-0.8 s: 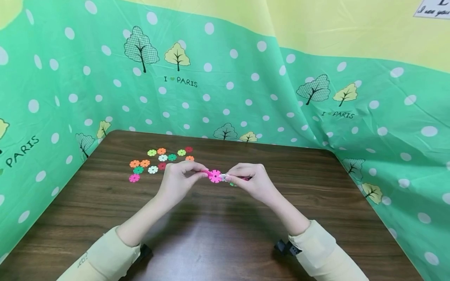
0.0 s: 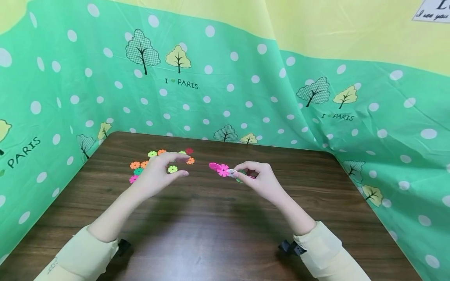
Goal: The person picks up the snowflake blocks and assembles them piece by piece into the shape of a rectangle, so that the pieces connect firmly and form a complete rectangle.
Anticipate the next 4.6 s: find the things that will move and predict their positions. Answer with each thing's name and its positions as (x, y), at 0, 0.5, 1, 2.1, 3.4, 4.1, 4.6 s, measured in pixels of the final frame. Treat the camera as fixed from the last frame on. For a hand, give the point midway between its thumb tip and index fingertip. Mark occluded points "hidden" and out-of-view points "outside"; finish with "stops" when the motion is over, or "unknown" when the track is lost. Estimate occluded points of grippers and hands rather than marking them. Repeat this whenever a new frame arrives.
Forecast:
pink snowflake block: (133, 180) (133, 180) (135, 180) (134, 178) (170, 151) (193, 155) (201, 160)
left hand: (195, 167) (162, 163) (146, 175) (140, 180) (178, 150) (201, 153) (210, 158)

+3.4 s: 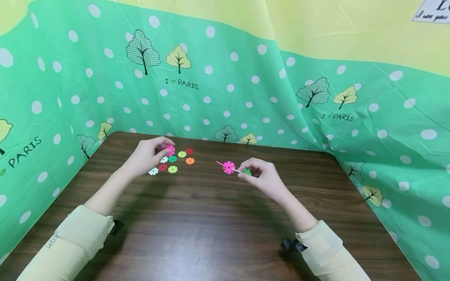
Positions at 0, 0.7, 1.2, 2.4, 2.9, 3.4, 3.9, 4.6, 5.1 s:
multicolored snowflake block chain: (235, 170) (229, 169) (226, 170) (223, 171) (224, 170) (224, 171) (225, 172) (225, 174) (224, 182)
pink snowflake block: (219, 163) (213, 162) (210, 164) (209, 164) (211, 166) (213, 167) (217, 169) stops
pink snowflake block: (170, 151) (194, 155) (202, 160) (200, 159) (202, 162) (204, 163) (209, 166) stops
left hand: (178, 150) (201, 153) (210, 158) (209, 157) (211, 159) (213, 162) (216, 164) (217, 166) (218, 161)
right hand: (246, 174) (239, 174) (237, 174) (234, 176) (234, 171) (226, 170) (225, 172) stops

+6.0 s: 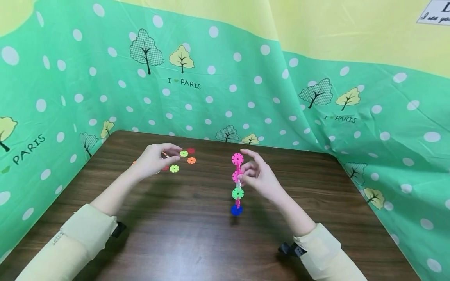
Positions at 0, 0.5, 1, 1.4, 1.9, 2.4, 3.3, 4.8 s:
multicolored snowflake block chain: (237, 182) (238, 183) (239, 181) (238, 182) (237, 184) (237, 183) (234, 183) (228, 186)
pink snowflake block: (238, 167) (241, 169) (241, 169) (239, 170) (239, 171) (239, 171) (236, 171) (230, 174)
pink snowflake block: (238, 159) (242, 162) (242, 161) (241, 162) (240, 163) (239, 163) (237, 162) (230, 165)
yellow-green snowflake block: (174, 169) (174, 169) (174, 170) (173, 170) (172, 171) (175, 166) (204, 158) (223, 164)
left hand: (187, 156) (183, 166) (181, 171) (180, 172) (180, 172) (182, 166) (209, 158) (228, 165)
right hand: (246, 164) (246, 168) (247, 166) (246, 168) (245, 169) (244, 169) (241, 168) (237, 164)

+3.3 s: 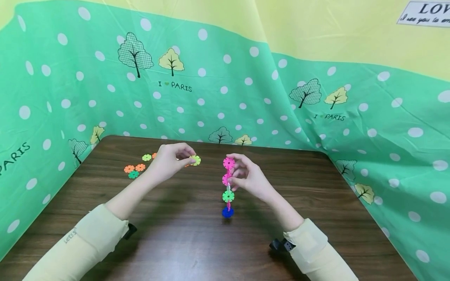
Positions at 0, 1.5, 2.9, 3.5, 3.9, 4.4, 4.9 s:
pink snowflake block: (229, 172) (222, 175) (224, 180) (232, 177) stops
yellow-green snowflake block: (195, 160) (215, 166) (216, 171) (224, 167) stops
left hand: (202, 160) (220, 166) (223, 173) (193, 168) (172, 169) (158, 176) (153, 178)

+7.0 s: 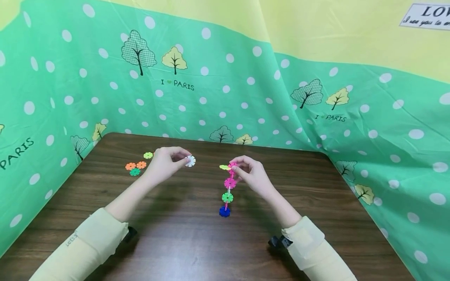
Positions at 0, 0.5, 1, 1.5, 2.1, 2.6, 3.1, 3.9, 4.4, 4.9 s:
white snowflake block: (191, 161) (206, 164) (212, 167) (214, 166) (213, 166) (216, 165) (221, 163) stops
left hand: (197, 160) (211, 163) (218, 166) (222, 165) (221, 164) (216, 160) (200, 161) (170, 167) (165, 170) (163, 174)

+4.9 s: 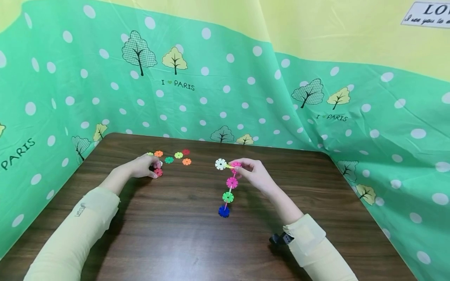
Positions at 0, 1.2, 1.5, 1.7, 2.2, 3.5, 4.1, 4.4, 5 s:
multicolored snowflake block chain: (232, 184) (230, 184) (229, 182) (228, 182) (227, 182) (226, 181) (229, 172) (230, 169) (231, 168)
red snowflake block: (158, 172) (174, 163) (183, 165) (189, 165) (197, 164) (205, 166) (208, 165) stops
left hand: (163, 174) (182, 160) (191, 161) (196, 161) (205, 160) (210, 162) (214, 161) stops
right hand: (239, 167) (236, 165) (235, 165) (234, 165) (231, 168) (222, 170) (224, 166) stops

